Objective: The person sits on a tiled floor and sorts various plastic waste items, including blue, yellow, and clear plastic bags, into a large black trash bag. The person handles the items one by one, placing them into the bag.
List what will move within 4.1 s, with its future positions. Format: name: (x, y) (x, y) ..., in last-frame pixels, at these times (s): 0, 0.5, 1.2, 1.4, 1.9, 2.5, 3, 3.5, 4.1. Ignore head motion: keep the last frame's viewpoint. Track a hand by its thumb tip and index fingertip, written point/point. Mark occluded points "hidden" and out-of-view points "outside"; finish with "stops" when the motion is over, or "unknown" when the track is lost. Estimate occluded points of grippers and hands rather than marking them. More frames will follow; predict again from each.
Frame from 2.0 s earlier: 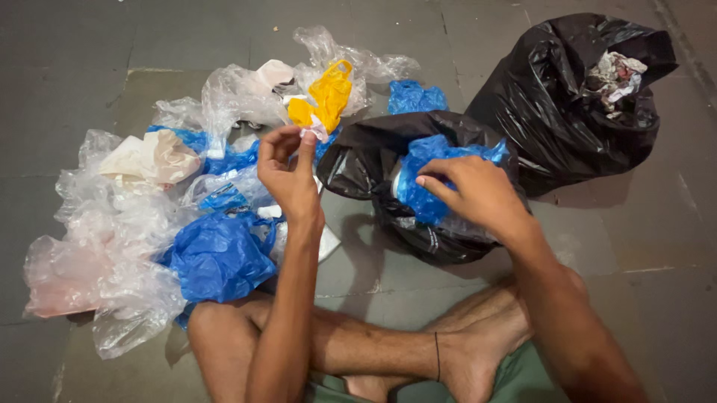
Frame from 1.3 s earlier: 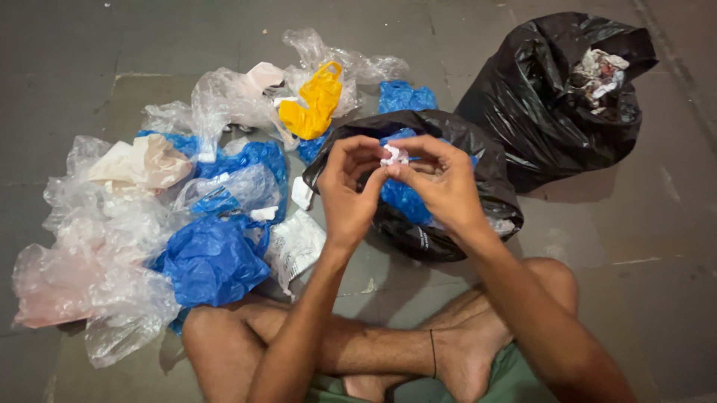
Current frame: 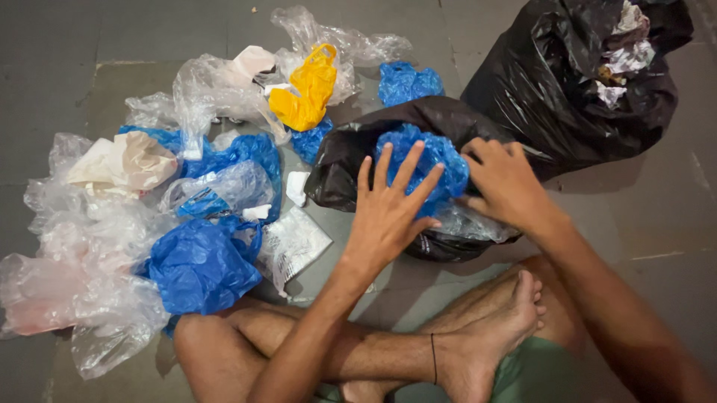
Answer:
black trash bag with plastic waste: (420, 179) (426, 173) (432, 169) (428, 177) (425, 177) (423, 173) (424, 169) (422, 160) (422, 160)
crumpled grey-white paper scrap: hidden hidden hidden hidden hidden hidden hidden (254, 105) (454, 155)
crumpled blue plastic bag: (423, 168) (447, 167) (433, 160) (426, 186) stops
left hand: (436, 224)/(441, 166) (421, 207)/(438, 181) (450, 198)/(461, 183) (454, 173)/(454, 154) (245, 125)/(253, 82) (241, 139)/(237, 129) (258, 139)/(240, 129) (251, 119)/(240, 123) (428, 206)/(419, 170)
right hand: (469, 195)/(460, 165) (523, 97)/(521, 106) (493, 124)/(495, 128) (479, 137)/(480, 141) (480, 139)/(480, 141) (481, 138)/(477, 143) (480, 137)/(478, 143) (466, 133)/(488, 123) (446, 144)/(436, 153)

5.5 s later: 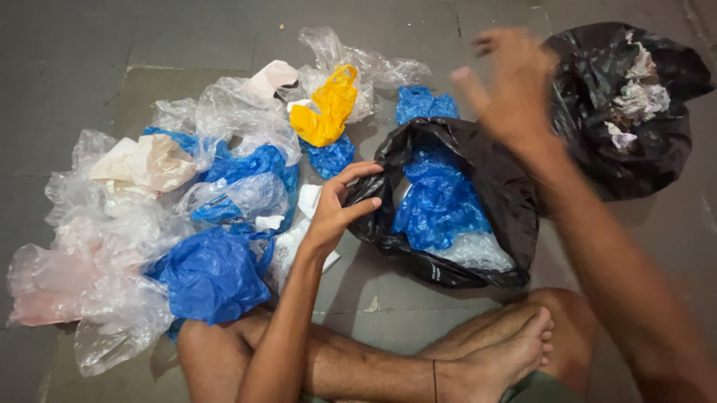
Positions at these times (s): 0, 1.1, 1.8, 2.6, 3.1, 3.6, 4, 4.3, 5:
black trash bag with plastic waste: (448, 204) (429, 220) (430, 213) (429, 216) (434, 217) (420, 210) (422, 212) (430, 213) (423, 203)
yellow plastic bag: (325, 111) (410, 86) (450, 177) (430, 199) (432, 210) stops
small blue plastic bag: (425, 105) (425, 105) (425, 105) (425, 105) (425, 105) (424, 108) (435, 82) (445, 55) (461, 158)
left hand: (379, 206)/(381, 172) (373, 210)/(355, 145) (334, 234)/(342, 134) (337, 203)/(349, 166) (332, 178)/(343, 179) (326, 185)/(344, 187) (324, 186)/(343, 179) (323, 191)/(339, 151) (331, 219)/(332, 132)
right hand: (464, 82)/(484, 52) (416, 54)/(424, 44) (469, 157)/(468, 141) (429, 192)/(429, 188) (457, 98)/(461, 114) (428, 128)/(420, 105) (435, 104)/(441, 90) (464, 71)/(464, 49) (485, 152)/(493, 137)

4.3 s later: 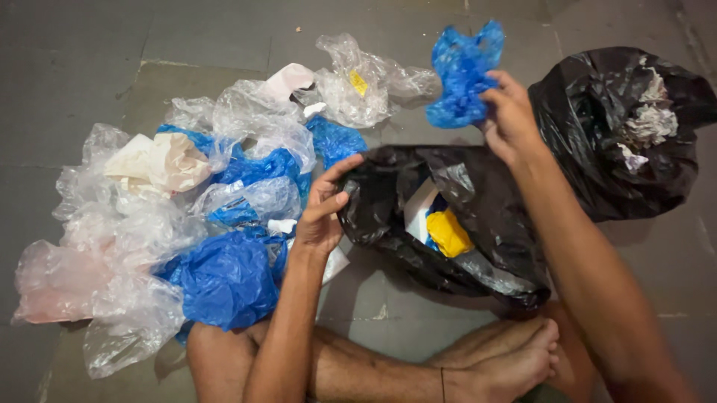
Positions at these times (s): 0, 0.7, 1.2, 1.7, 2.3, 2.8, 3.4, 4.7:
black trash bag with plastic waste: (448, 224) (444, 214) (446, 204) (451, 219) (419, 199) (451, 205) (439, 194) (436, 193)
small blue plastic bag: (464, 76) (474, 174) (398, 170) (408, 173) stops
balled-up blue plastic bag: (335, 141) (335, 141) (335, 141) (335, 141) (335, 141) (335, 141) (322, 138) (447, 199)
left hand: (346, 197)/(360, 159) (357, 225)/(359, 141) (351, 224)/(350, 138) (357, 226)/(364, 153) (305, 165)/(327, 148) (267, 168)/(299, 147) (318, 176)/(321, 159) (432, 196)/(440, 181)
right hand: (479, 92)/(480, 71) (496, 169)/(503, 155) (415, 201)/(403, 183) (459, 193)/(479, 175) (484, 191)/(485, 176) (576, 192)/(568, 176) (538, 185)/(540, 172) (518, 183)/(516, 174)

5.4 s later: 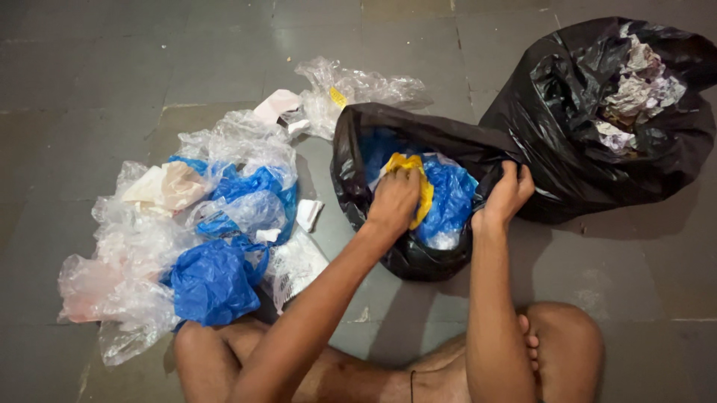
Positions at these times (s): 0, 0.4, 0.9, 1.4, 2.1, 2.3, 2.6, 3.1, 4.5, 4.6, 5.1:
black trash bag with plastic waste: (423, 188) (422, 189) (424, 191) (428, 197) (405, 200) (410, 200) (406, 204) (397, 200) (398, 197) stops
clear plastic wrapper: (393, 90) (393, 90) (393, 90) (393, 90) (393, 90) (393, 90) (405, 77) (335, 24) (449, 201) (454, 199) (464, 201)
left hand: (409, 203)/(413, 176) (409, 211)/(417, 191) (384, 240)/(369, 155) (344, 276)/(338, 245) (348, 114)/(352, 114) (364, 116)/(374, 113) (370, 110)/(385, 82) (314, 44)/(301, 6) (425, 203)/(433, 171) (433, 222)/(440, 176) (453, 215)/(451, 214)
right hand: (508, 159)/(505, 155) (506, 161)/(503, 155) (542, 154)/(549, 131) (554, 159)/(559, 153) (532, 163)/(524, 172) (526, 168)/(520, 166) (521, 167)/(513, 167) (515, 164)/(505, 175) (484, 160)/(483, 178) stops

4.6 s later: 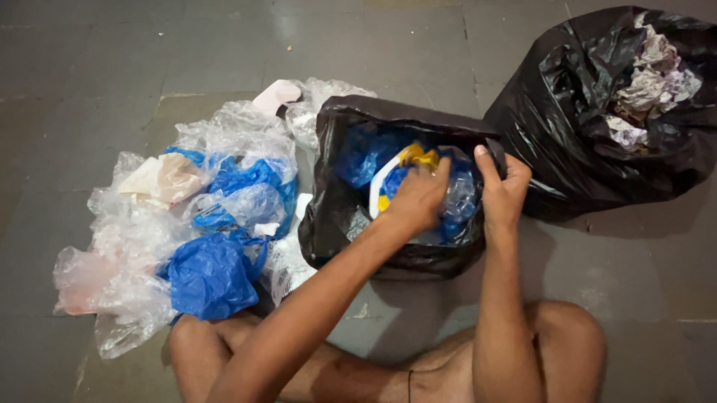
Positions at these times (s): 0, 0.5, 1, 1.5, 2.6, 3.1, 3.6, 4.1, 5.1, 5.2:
black trash bag with plastic waste: (398, 188) (401, 185) (416, 195) (403, 191) (406, 194) (404, 194) (404, 196) (401, 199) stops
clear plastic bag with yellow label: (307, 114) (307, 114) (307, 114) (322, 107) (365, 152) (451, 194) (452, 194) (368, 203) stops
translucent white carrier bag: (345, 91) (345, 91) (345, 91) (345, 91) (345, 91) (345, 91) (345, 91) (345, 91) (335, 97) (333, 104)
left hand: (434, 213)/(442, 166) (455, 206)/(453, 205) (388, 150)/(385, 144) (325, 149)/(326, 101) (353, 180)/(371, 151) (437, 208)/(440, 179) (436, 193)/(440, 185) (424, 203)/(431, 157) (337, 119)/(348, 105) (336, 122)/(340, 115)
right hand: (481, 149)/(482, 170) (487, 149)/(485, 166) (505, 154)/(499, 166) (501, 151)/(498, 171) (501, 150)/(498, 173) (500, 148)/(493, 167) (497, 151)/(495, 172) (496, 151)/(494, 173) (487, 152)/(487, 170) (485, 152)/(488, 172)

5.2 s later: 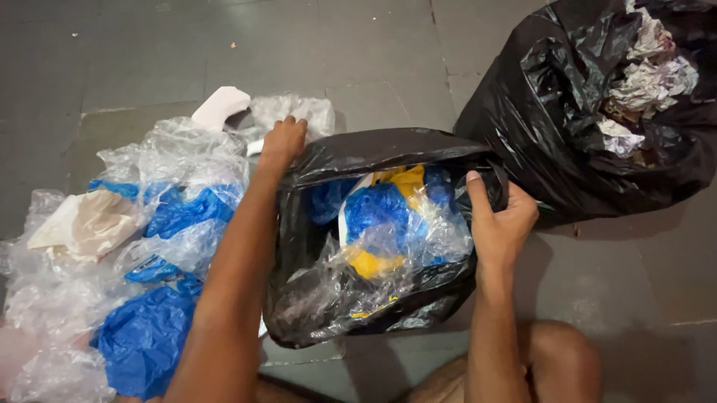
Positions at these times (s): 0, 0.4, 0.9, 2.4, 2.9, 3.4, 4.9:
black trash bag with plastic waste: (379, 235) (377, 235) (387, 227) (396, 222) (394, 233) (372, 225) (387, 208)
clear plastic bag with yellow label: (347, 285) (347, 285) (347, 285) (347, 285) (365, 236) (390, 208) (383, 211)
translucent white carrier bag: (294, 115) (234, 43) (429, 222) (436, 201) (444, 189) (445, 182) (459, 188)
left hand: (300, 134)/(304, 124) (239, 80)/(219, 73) (399, 260)/(427, 228) (290, 238)/(286, 240) (246, 204)/(261, 213) (202, 200)/(215, 210) (213, 131)/(229, 121)
right hand: (473, 175)/(477, 197) (505, 164)/(492, 190) (524, 165)/(502, 172) (525, 188)/(570, 170) (368, 253)/(371, 199) (403, 207)/(412, 196) (510, 186)/(534, 174)

